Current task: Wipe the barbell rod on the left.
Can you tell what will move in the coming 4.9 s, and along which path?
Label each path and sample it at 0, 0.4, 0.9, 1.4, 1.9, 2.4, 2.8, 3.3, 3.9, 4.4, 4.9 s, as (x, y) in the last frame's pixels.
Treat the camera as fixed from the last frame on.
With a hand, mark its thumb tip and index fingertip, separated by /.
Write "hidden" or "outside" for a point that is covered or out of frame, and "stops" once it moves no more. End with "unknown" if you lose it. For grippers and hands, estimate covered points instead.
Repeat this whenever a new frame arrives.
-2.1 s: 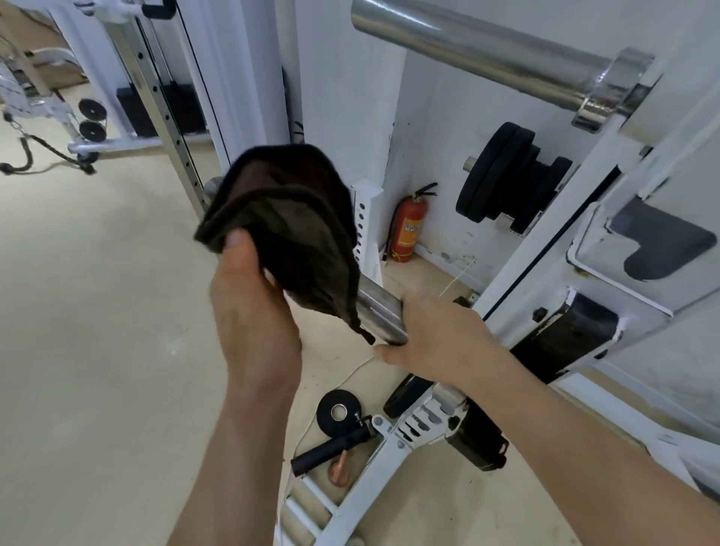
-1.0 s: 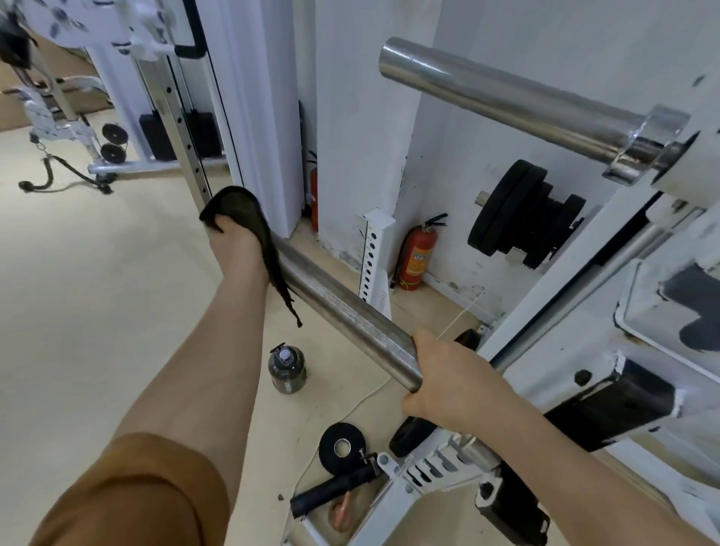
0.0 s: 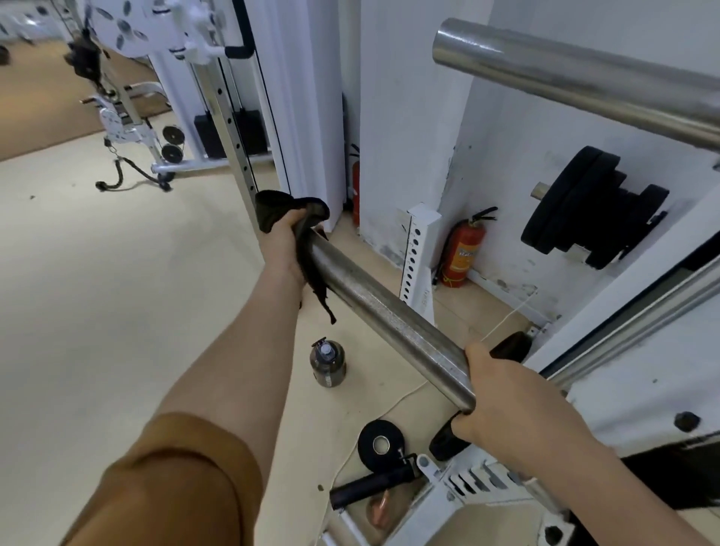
dark olive cleaning cloth: (297, 216) (374, 311) (441, 378) (471, 384) (419, 377) (387, 326) (354, 274) (383, 302) (476, 390) (555, 397) (500, 377)
left hand: (315, 215)/(309, 222) (376, 281)/(411, 275) (475, 359)/(479, 369) (436, 361)/(414, 339) (536, 405)/(513, 407) (394, 286)/(401, 303) (333, 250)/(331, 230) (411, 288)/(402, 297) (520, 388)/(508, 391) (587, 413)/(581, 440) (553, 386)/(519, 397)
right hand: (455, 409)/(469, 381) (451, 418)/(456, 378) (438, 356)/(419, 340) (555, 248)/(548, 243) (509, 463)/(546, 348) (459, 421)/(480, 348) (454, 410)/(474, 378) (449, 418)/(459, 351) (560, 501)/(560, 432) (557, 488)/(569, 456) (540, 494)/(560, 470)

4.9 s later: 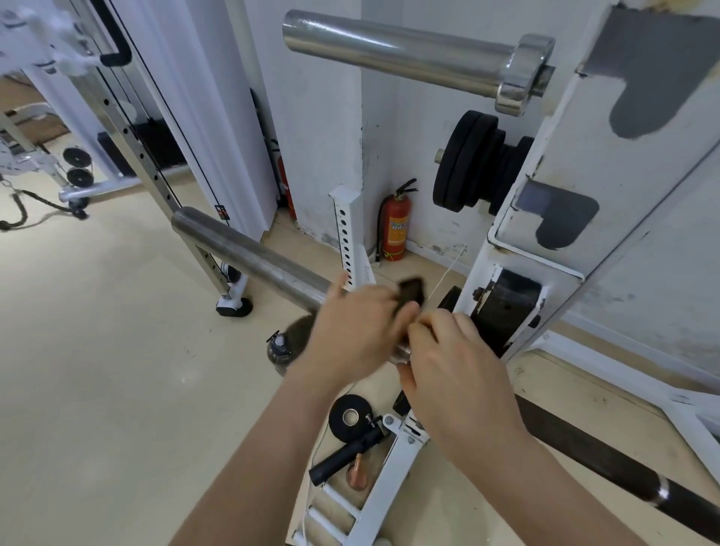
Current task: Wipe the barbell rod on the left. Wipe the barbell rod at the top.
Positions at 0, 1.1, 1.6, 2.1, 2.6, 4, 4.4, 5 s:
dark olive cleaning cloth: (377, 304) (227, 239) (267, 245) (368, 370) (372, 396) (577, 388) outside outside
left hand: (408, 299)/(400, 318) (220, 208)/(217, 235) (234, 236)/(259, 233) (350, 320)/(380, 315) (341, 348)/(374, 367) (595, 410)/(609, 414) outside outside
right hand: (414, 383)/(419, 359) (354, 336)/(370, 313) (358, 343)/(376, 320) (359, 357)/(364, 276) (386, 301)/(370, 281) (595, 405)/(565, 382) outside outside

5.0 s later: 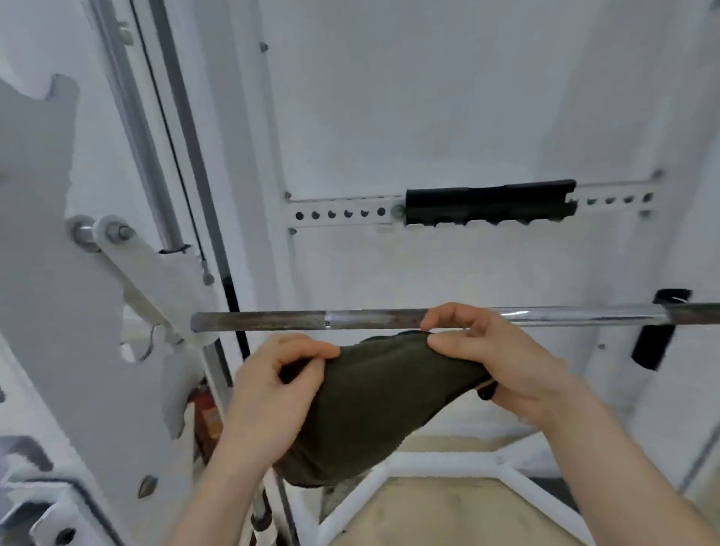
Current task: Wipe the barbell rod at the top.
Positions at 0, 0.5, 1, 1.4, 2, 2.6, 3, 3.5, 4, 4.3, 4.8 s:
dark olive cleaning cloth: (371, 400) (510, 368) (504, 354) (550, 353) (537, 370) (534, 362) outside outside outside outside (688, 340)
left hand: (321, 356)/(343, 350) (483, 341)/(499, 333) (489, 330)/(506, 323) (484, 332)/(490, 317) (482, 329)/(489, 324) (491, 324)/(494, 321) (670, 332)/(659, 287) outside outside outside/(709, 311) (717, 308)/(675, 313)
right hand: (419, 341)/(420, 335) (510, 274)/(504, 277) (497, 304)/(506, 322) (506, 303)/(515, 320) (497, 325)/(501, 320) (524, 326)/(533, 319) outside outside outside outside outside/(699, 278)

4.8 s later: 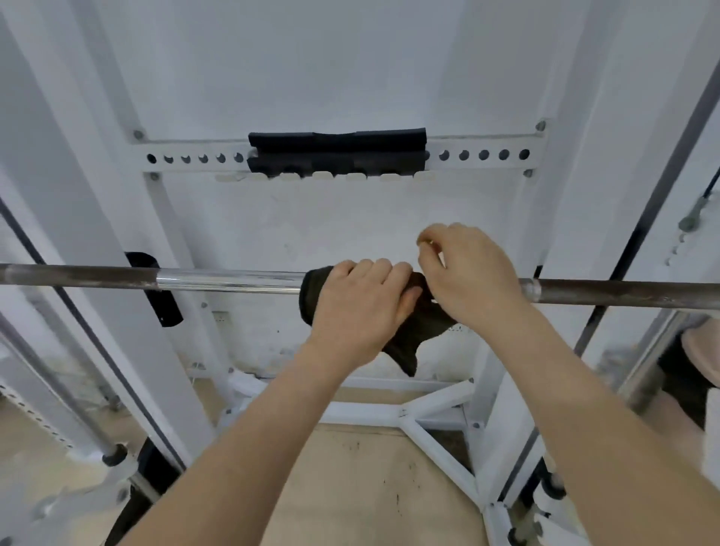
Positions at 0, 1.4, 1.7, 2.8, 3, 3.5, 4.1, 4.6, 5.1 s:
dark olive cleaning cloth: (388, 315) (145, 294) (83, 282) (97, 282) (27, 279) (140, 293) (83, 312) (190, 288) (231, 306)
left hand: (416, 282)/(393, 285) (150, 301)/(153, 268) (81, 282)/(56, 278) (122, 287)/(114, 280) (40, 280)/(27, 275) (121, 304)/(137, 263) outside (2, 255)/(3, 280) (81, 266)/(97, 271)
right hand: (426, 239)/(422, 247) (199, 307)/(219, 298) (121, 289)/(132, 282) (118, 288)/(119, 276) (84, 259)/(101, 259) (105, 231)/(115, 219) (30, 249)/(81, 272) (140, 276)/(148, 276) (208, 283)/(211, 283)

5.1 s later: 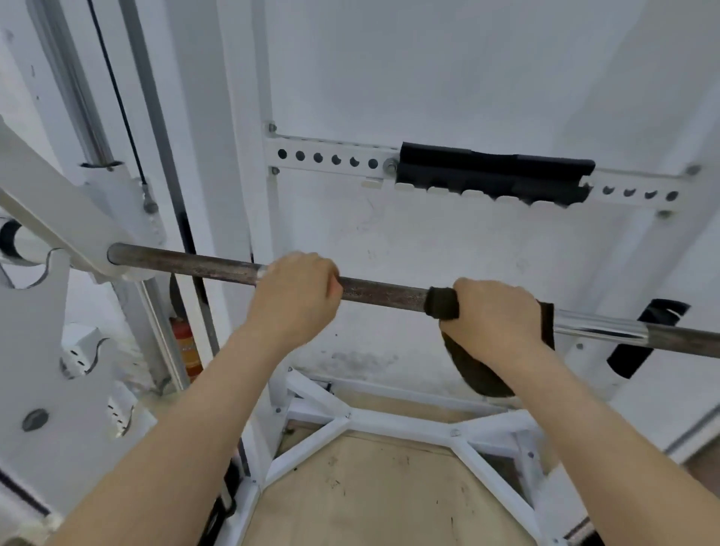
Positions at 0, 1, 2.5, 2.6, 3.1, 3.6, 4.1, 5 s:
dark olive cleaning cloth: (489, 338) (581, 326) outside outside outside (641, 370) (570, 340) (607, 336)
left hand: (326, 275)/(327, 280) (479, 308)/(466, 310) (549, 328)/(549, 311) (540, 323)/(534, 317) (587, 325)/(567, 322) (636, 330)/(634, 289) (598, 335)/(575, 329) (630, 333)/(628, 328)
right hand: (452, 308)/(463, 309) (543, 326)/(561, 324) (661, 341)/(680, 334) (623, 331)/(643, 324) (710, 357)/(716, 351) (606, 345)/(601, 300) (668, 344)/(679, 347) (674, 357)/(669, 329)

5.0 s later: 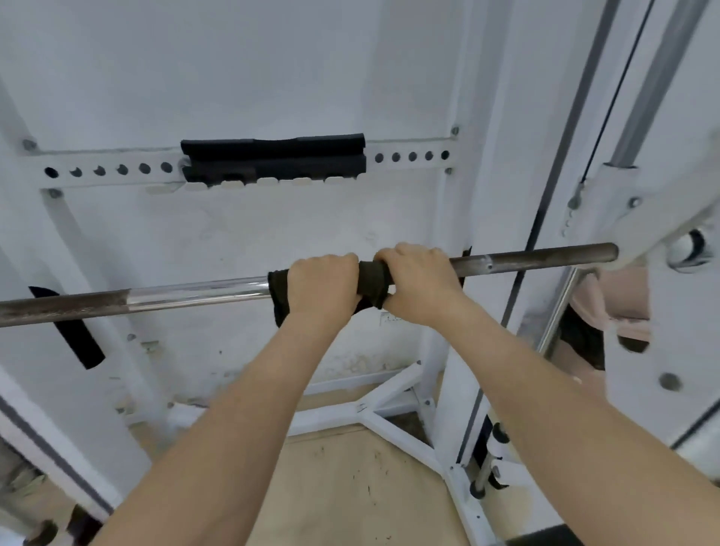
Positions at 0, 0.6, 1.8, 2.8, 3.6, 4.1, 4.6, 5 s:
dark olive cleaning cloth: (332, 288) (462, 275) (586, 264) (571, 275) (526, 264) (590, 261) (599, 262) (592, 246)
left hand: (352, 281)/(343, 277) (481, 269)/(469, 265) (580, 288)/(569, 247) (507, 266)/(487, 264) (463, 280)/(482, 233) (546, 246)/(557, 226) (588, 261)/(593, 255) (595, 253)/(578, 246)
right hand: (383, 292)/(380, 270) (575, 281)/(581, 274) (615, 283)/(617, 277) (534, 272)/(543, 267) (493, 279)/(494, 260) (552, 275)/(529, 243) (583, 289)/(579, 264) (601, 254)/(589, 240)

